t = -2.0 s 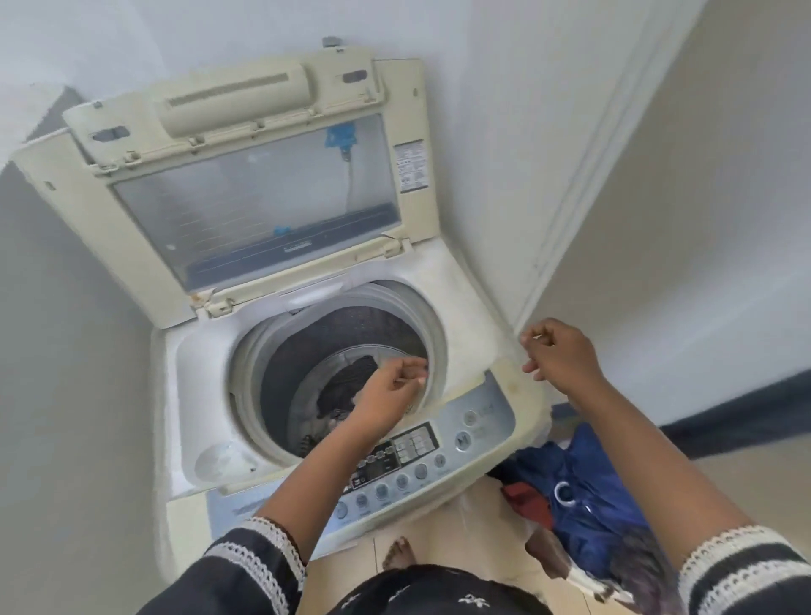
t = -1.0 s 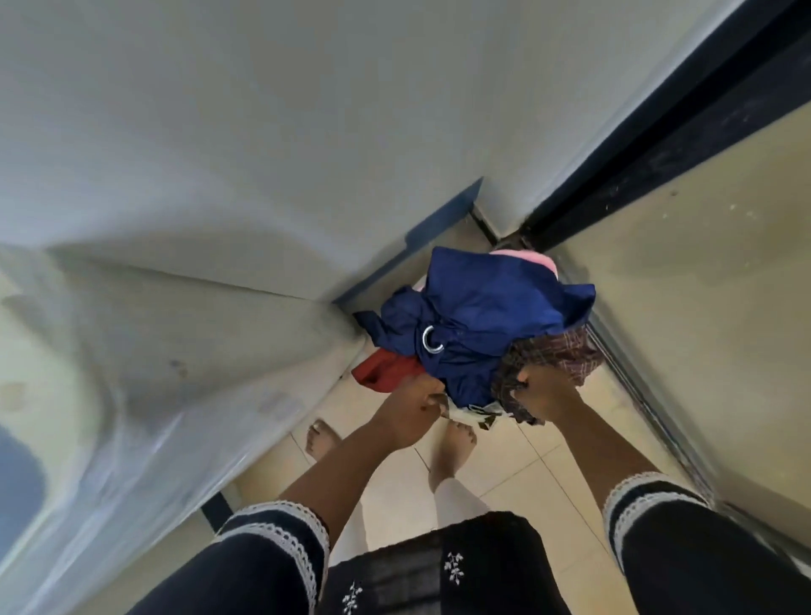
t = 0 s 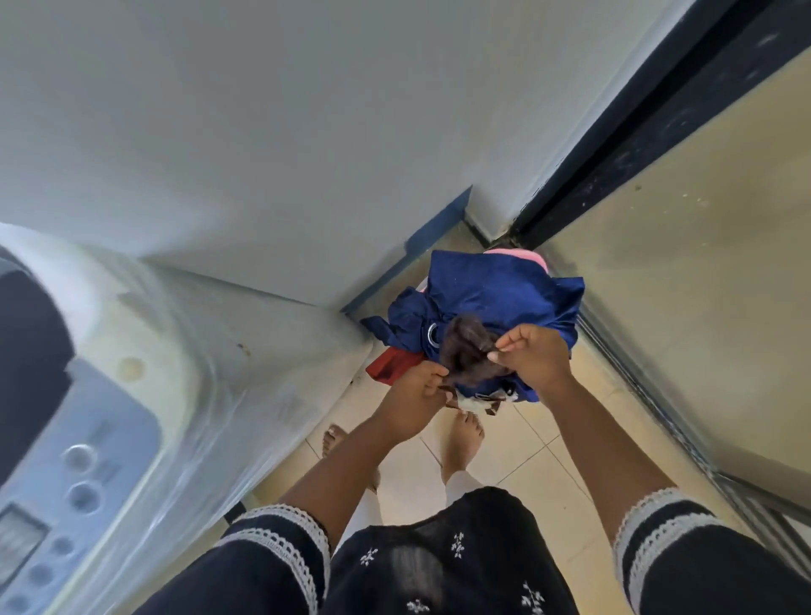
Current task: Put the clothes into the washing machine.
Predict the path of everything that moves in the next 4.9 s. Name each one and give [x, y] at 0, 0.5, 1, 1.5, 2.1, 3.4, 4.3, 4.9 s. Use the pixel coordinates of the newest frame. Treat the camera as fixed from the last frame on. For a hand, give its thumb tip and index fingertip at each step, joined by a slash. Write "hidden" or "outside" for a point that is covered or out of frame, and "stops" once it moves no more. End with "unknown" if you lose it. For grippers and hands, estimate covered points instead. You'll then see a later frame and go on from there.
brown plaid cloth: [466, 351] [465, 305] [450, 285] [417, 340] [372, 284] hidden hidden hidden
left hand: [442, 395]/[441, 374] [443, 439]/[398, 339] [356, 367]/[367, 354] [344, 442]/[314, 380] [246, 406]/[220, 385] outside [403, 394]/[400, 374] [413, 385]/[407, 371]
right hand: [489, 360]/[500, 350] [460, 349]/[481, 337] [652, 340]/[672, 316] [399, 423]/[380, 347] [418, 443]/[411, 343] outside [473, 348]/[477, 342] [452, 365]/[444, 348]

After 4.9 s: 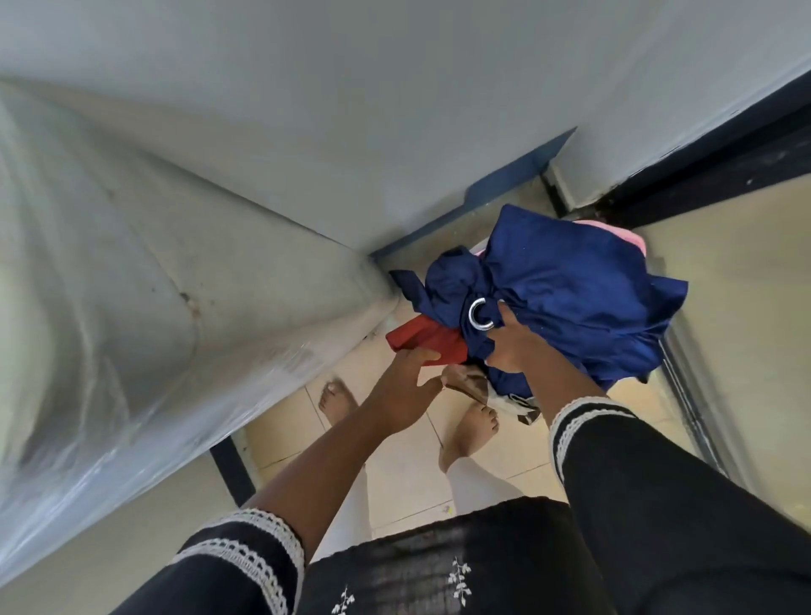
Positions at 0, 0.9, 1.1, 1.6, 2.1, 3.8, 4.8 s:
navy blue curtain: [564, 294] [559, 300] [560, 305] [606, 435] hidden outside hidden
left hand: [444, 377]/[438, 355] [421, 398]/[423, 380] [437, 405]/[437, 382] [487, 609]/[483, 397] unknown
right hand: [493, 356]/[486, 331] [493, 358]/[489, 343] [512, 368]/[502, 356] [611, 512]/[550, 504] unknown

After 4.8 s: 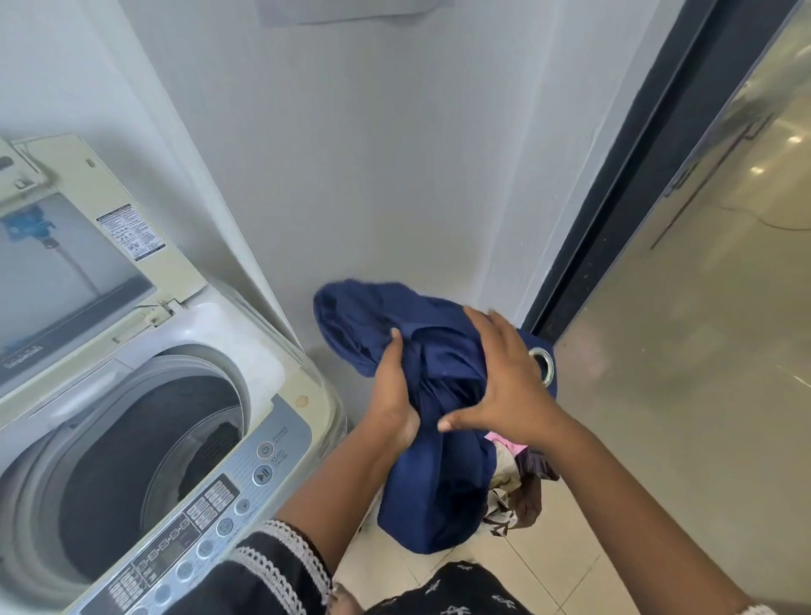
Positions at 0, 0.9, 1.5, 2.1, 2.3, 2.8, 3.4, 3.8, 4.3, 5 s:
navy blue curtain: [433, 399] [429, 390] [480, 426] [386, 357] [401, 379] [433, 350] [494, 314] [459, 357] [333, 361] [147, 451]
left hand: [404, 327]/[441, 334] [382, 347]/[400, 344] [457, 444]/[416, 342] [347, 335]/[374, 356] [389, 376]/[386, 389] [411, 389]/[422, 391] [398, 421]/[443, 438] [368, 334]/[395, 334] [222, 364]/[249, 353] outside
right hand: [433, 424]/[462, 305] [460, 430]/[481, 309] [486, 382]/[448, 320] [434, 444]/[431, 352] [442, 391]/[439, 353] [435, 381]/[448, 366] [528, 327]/[513, 307] [508, 377]/[515, 378] [385, 391]/[391, 386] [173, 435]/[158, 440]

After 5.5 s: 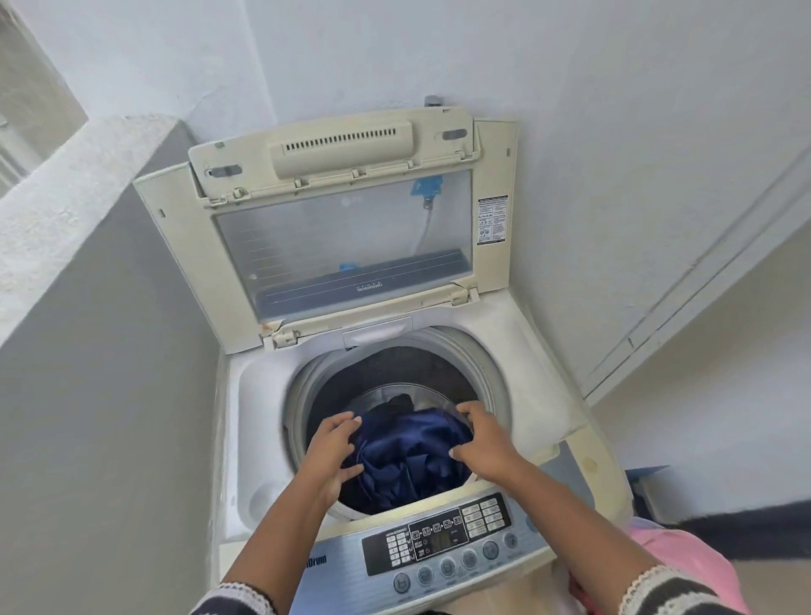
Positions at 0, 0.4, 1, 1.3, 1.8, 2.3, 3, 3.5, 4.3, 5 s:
pink curtain: [691, 560] [691, 560] [691, 560] [691, 560] [691, 560] [704, 563] outside outside outside outside
left hand: [360, 421]/[359, 418] [436, 401]/[436, 399] [728, 467]/[717, 459] [770, 552]/[755, 542] outside [648, 597]/[641, 589] outside/[686, 606] outside/[757, 542] outside [791, 537]/outside
right hand: [453, 454]/[457, 410] [478, 436]/[477, 404] [745, 519]/[749, 492] outside/[795, 593] outside [683, 607]/[688, 578] outside outside outside outside

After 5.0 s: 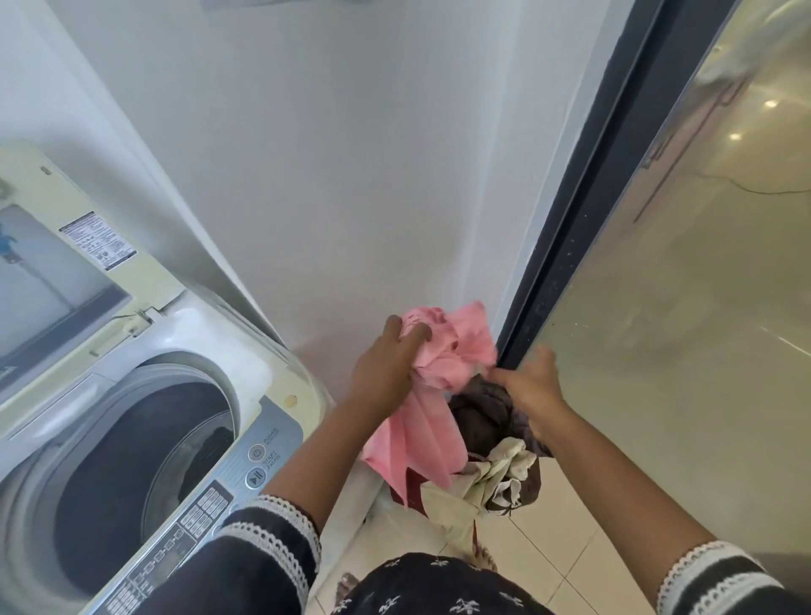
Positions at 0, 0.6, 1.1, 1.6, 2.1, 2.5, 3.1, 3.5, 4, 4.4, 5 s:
pink curtain: [433, 387] [463, 359] [435, 391] [484, 330] [440, 384] [489, 317] [448, 353] [459, 356] [444, 324] [462, 309] [420, 372]
left hand: [401, 364]/[425, 332] [448, 426]/[399, 332] [409, 381]/[434, 345] [471, 389]/[416, 294] [433, 353]/[460, 308] [471, 391]/[410, 282] [432, 337]/[419, 320] [463, 360]/[444, 287] [409, 375]/[412, 360] [409, 326]/[410, 300] [359, 389]/[359, 363]
right hand: [474, 370]/[522, 340] [488, 337]/[471, 332] [453, 444]/[476, 351] [530, 300]/[498, 290] [429, 414]/[455, 338] [525, 299]/[500, 297] [478, 381]/[511, 358] [476, 351]/[495, 319] [465, 361]/[450, 351] [481, 416]/[479, 430] [520, 317]/[467, 319]

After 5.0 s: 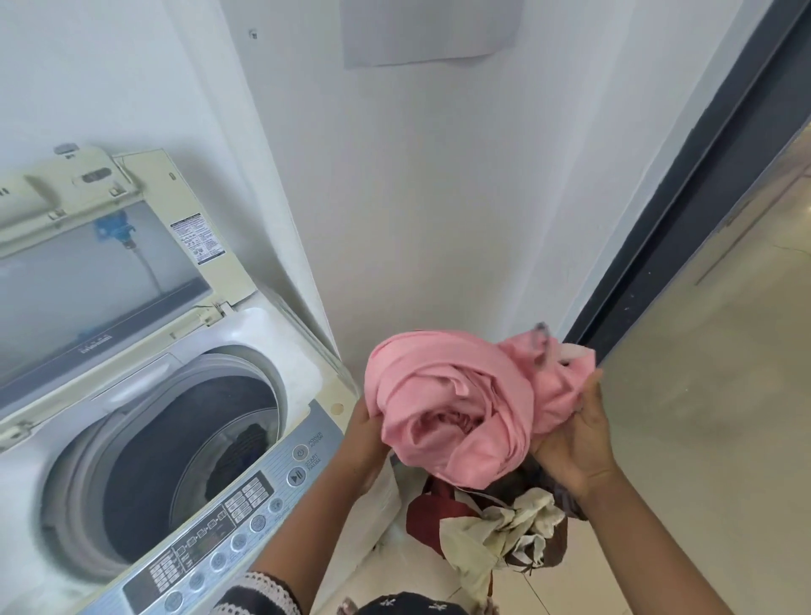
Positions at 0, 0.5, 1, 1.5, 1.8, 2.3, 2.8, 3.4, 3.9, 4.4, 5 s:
pink curtain: [463, 403] [295, 385] [210, 454] [224, 457] stops
beige cloth: [492, 535] [492, 535] [492, 535] [492, 535] [492, 535] [492, 535] [488, 539] [465, 495] [443, 452] [488, 447] [373, 377]
left hand: [410, 408]/[412, 384] [210, 451]/[217, 445] [111, 483]/[111, 476] [158, 451]/[160, 428] [249, 423]/[256, 402] [445, 469]/[449, 457] [461, 542]/[458, 528] [484, 536]/[470, 475] [430, 393]/[426, 408] [491, 490]/[463, 401] [332, 384]/[323, 367]
right hand: [579, 364]/[521, 358] [290, 412]/[310, 314] [181, 442]/[204, 386] [200, 422]/[212, 391] [314, 386]/[297, 372] [507, 466]/[501, 453] [480, 563]/[470, 556] [442, 494]/[458, 504] [489, 479]/[484, 437] [505, 385]/[468, 389] [421, 384]/[385, 397]

